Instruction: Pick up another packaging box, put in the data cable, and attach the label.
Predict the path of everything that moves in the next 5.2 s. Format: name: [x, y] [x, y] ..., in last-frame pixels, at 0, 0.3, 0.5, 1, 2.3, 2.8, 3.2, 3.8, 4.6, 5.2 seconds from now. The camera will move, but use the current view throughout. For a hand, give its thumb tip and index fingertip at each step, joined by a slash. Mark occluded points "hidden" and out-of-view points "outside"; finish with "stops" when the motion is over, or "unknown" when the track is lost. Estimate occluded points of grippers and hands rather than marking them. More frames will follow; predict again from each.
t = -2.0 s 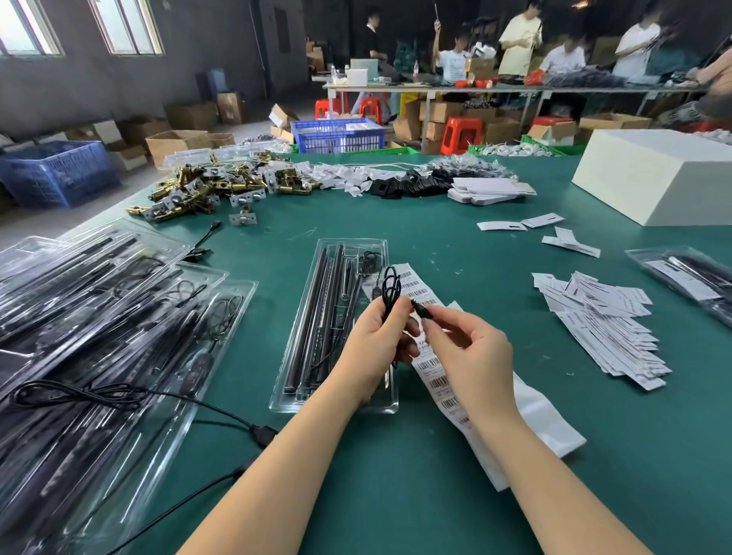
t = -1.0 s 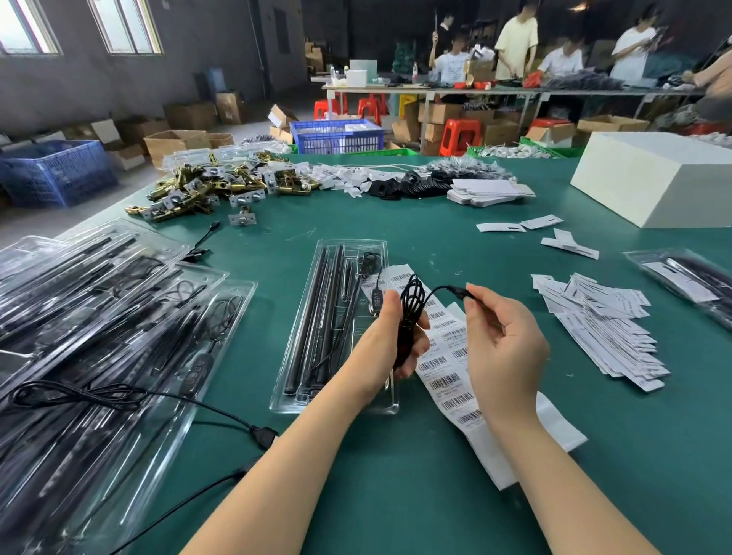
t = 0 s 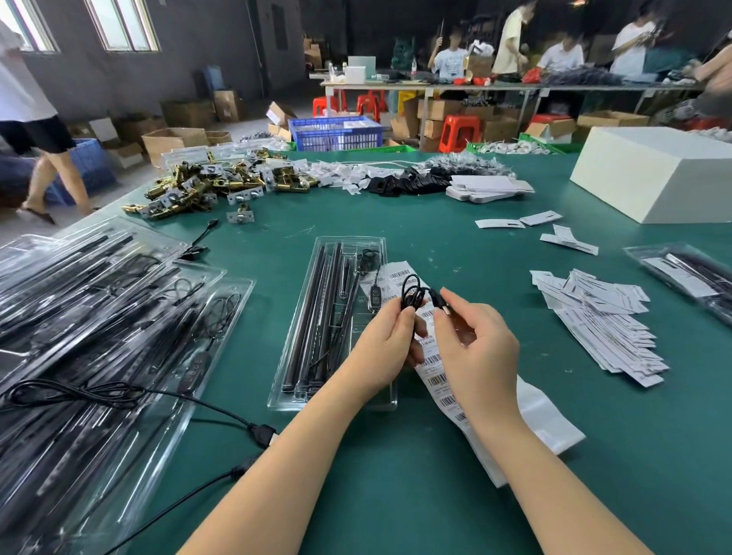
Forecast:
coiled black USB cable: [413, 304] [402, 302] [400, 305] [413, 301] [439, 308] [417, 305] [405, 321] [425, 312] [402, 315] [418, 313]
left hand: [409, 309]/[420, 325] [398, 301]/[414, 316] [393, 297]/[415, 306] [412, 304]/[426, 308] [429, 335]/[431, 285] [411, 321]/[402, 272] [412, 319]/[408, 289] [411, 330]/[417, 321] [395, 317]/[412, 323] [397, 355]/[392, 313]
right hand: [440, 313]/[442, 289] [430, 320]/[429, 297] [426, 321]/[427, 300] [421, 314]/[406, 329] [429, 313]/[424, 348] [427, 339]/[410, 296] [410, 329]/[414, 328] [423, 324]/[423, 332] [396, 329]/[395, 325] [409, 323]/[428, 354]

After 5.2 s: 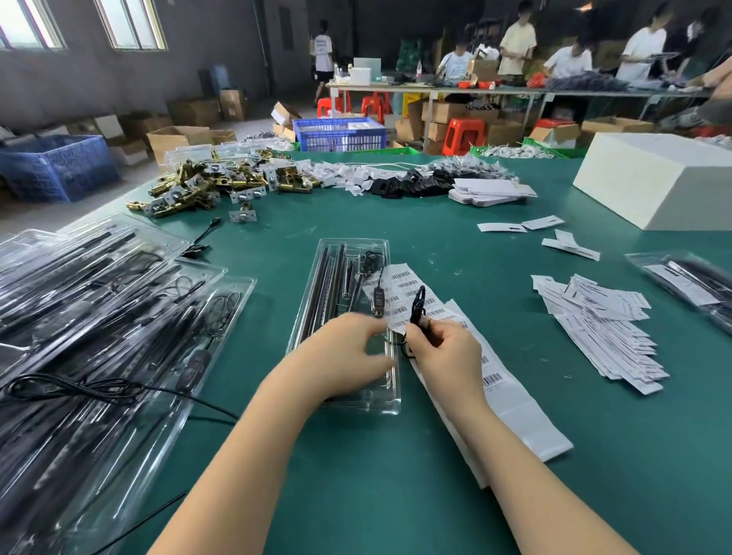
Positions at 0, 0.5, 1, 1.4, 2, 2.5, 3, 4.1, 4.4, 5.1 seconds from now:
coiled black USB cable: [417, 315] [436, 312] [440, 318] [436, 320] [424, 331] [418, 337] [409, 341] [397, 327] [394, 327] [395, 344]
clear blister pack with black rods: [345, 319] [363, 309] [368, 307] [367, 306] [367, 309] stops
left hand: [396, 357]/[392, 314] [416, 381]/[410, 377] [397, 360]/[404, 352] [408, 354]/[410, 337] [396, 362]/[409, 339] [399, 356]/[411, 342] [396, 354]/[403, 336] [399, 360]/[415, 337] [403, 363]/[410, 343] [407, 372]/[408, 348]
right hand: [409, 324]/[426, 356] [429, 318]/[440, 349] [432, 321]/[444, 349] [427, 316]/[433, 326] [420, 329]/[429, 337] [409, 332]/[423, 338] [411, 340]/[399, 348] [409, 338]/[405, 331] [406, 340]/[400, 324] [401, 337]/[391, 313]

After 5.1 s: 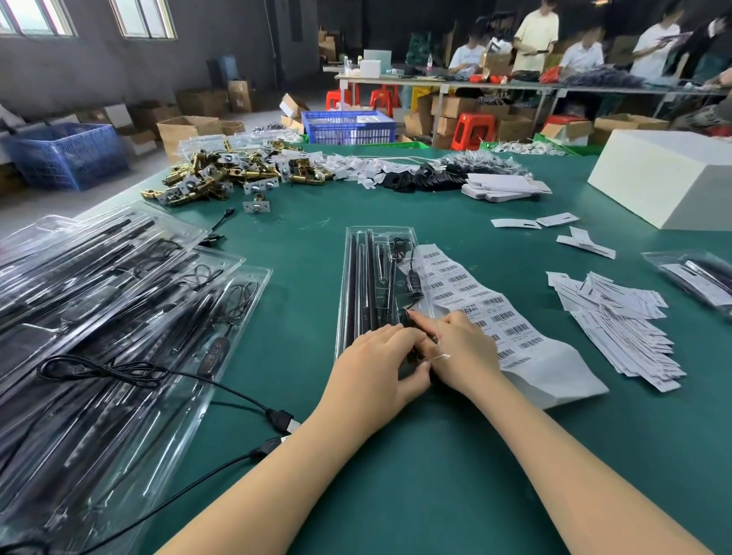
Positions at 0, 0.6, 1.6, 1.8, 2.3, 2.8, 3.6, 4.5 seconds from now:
coiled black USB cable: [412, 336] [415, 336] [418, 334] [418, 334] [403, 320] stops
clear blister pack with black rods: [387, 303] [387, 302] [389, 299] [389, 299] [380, 290] stops
small white printed card: hidden hidden hidden hidden hidden [585, 258] [440, 315] [449, 331]
left hand: [426, 364]/[426, 341] [428, 365]/[407, 345] [425, 381]/[416, 358] [419, 372]/[417, 356] [403, 369]/[393, 353] [416, 368]/[390, 352] [395, 357]/[385, 345] [407, 344]/[386, 345]
right hand: [417, 330]/[407, 306] [424, 327]/[424, 318] [482, 336]/[473, 303] [547, 273]/[561, 237] [616, 303]/[621, 324] [623, 223]/[617, 227] [446, 314]/[454, 291] [448, 319]/[445, 307]

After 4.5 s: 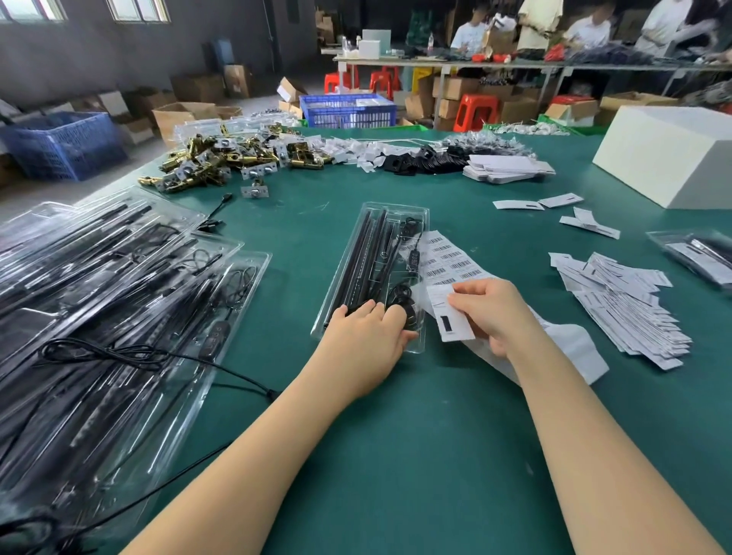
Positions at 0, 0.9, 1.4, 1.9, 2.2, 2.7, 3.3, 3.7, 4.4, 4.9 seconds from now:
small white printed card: [450, 312] [464, 347] [442, 326] [433, 322] [423, 311] [406, 301] stops
right hand: [449, 300]/[446, 289] [446, 336]/[436, 326] [431, 312]/[429, 300] [424, 308]/[425, 297] [427, 293]/[430, 285] [416, 294]/[424, 276] [406, 297]/[403, 288] [405, 295]/[400, 284] [394, 301]/[394, 277] [402, 300]/[392, 269]

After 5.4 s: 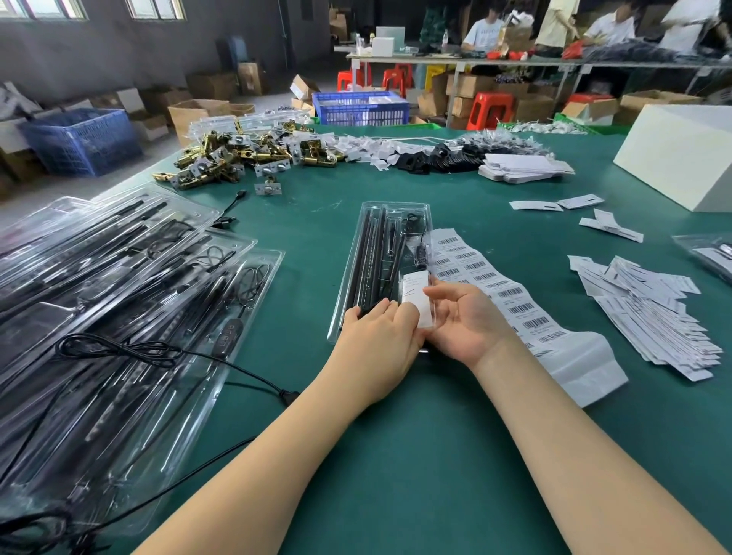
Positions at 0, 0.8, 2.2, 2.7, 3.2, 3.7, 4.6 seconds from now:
clear blister pack with black rods: [388, 271] [389, 272] [399, 275] [398, 274] [398, 265] [396, 262] [393, 253]
small white printed card: [416, 298] [417, 297] [426, 306] [425, 303] [422, 285] [420, 279] [417, 275]
left hand: [419, 323]/[401, 325] [424, 335]/[407, 325] [430, 354]/[410, 335] [422, 349]/[403, 339] [424, 326]/[412, 316] [398, 317]/[411, 307] [400, 320]/[412, 313]
right hand: [420, 297]/[412, 271] [418, 308]/[423, 269] [440, 294]/[440, 275] [434, 299]/[446, 312] [415, 311]/[410, 312] stops

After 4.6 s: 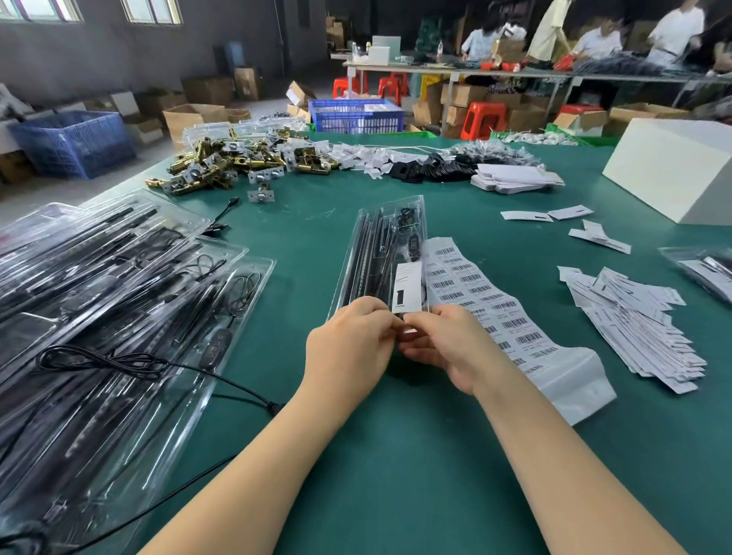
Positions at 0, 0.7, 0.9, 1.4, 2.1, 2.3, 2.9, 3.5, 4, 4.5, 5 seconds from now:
coiled black USB cable: hidden [387, 276] [382, 271] [387, 271] [378, 261] [380, 260] [379, 277] [444, 242] [493, 268] [487, 259] hidden
clear blister pack with black rods: [384, 264] [341, 219] [330, 199] [336, 186] [319, 212] [318, 209] [334, 255] [413, 195] [415, 270] [403, 263] [402, 280]
small white printed card: [407, 287] [395, 271] [392, 267] [400, 266] [387, 256] [391, 254] [389, 271] hidden hidden hidden hidden
long barcode label sheet: [511, 327] [511, 327] [511, 327] [511, 327] [511, 327] [511, 327] [511, 327] [511, 327] [511, 327] [507, 350] [518, 248]
left hand: [390, 332]/[402, 325] [354, 291]/[340, 280] [353, 288]/[338, 275] [362, 287]/[346, 273] [352, 283]/[336, 276] [356, 284]/[339, 275] [345, 285]/[346, 278] [307, 263]/[299, 256] [306, 283]/[305, 287] [309, 280]/[309, 276] [329, 288]/[324, 288]
right hand: [402, 319]/[396, 322] [403, 322]/[400, 322] [396, 321]/[401, 314] [402, 321]/[407, 314] [401, 303]/[410, 298] [404, 302]/[414, 297] [375, 331]/[411, 250] [486, 227]/[489, 226] [559, 236]/[527, 264] [564, 360]/[551, 338] [606, 152]/[637, 144]

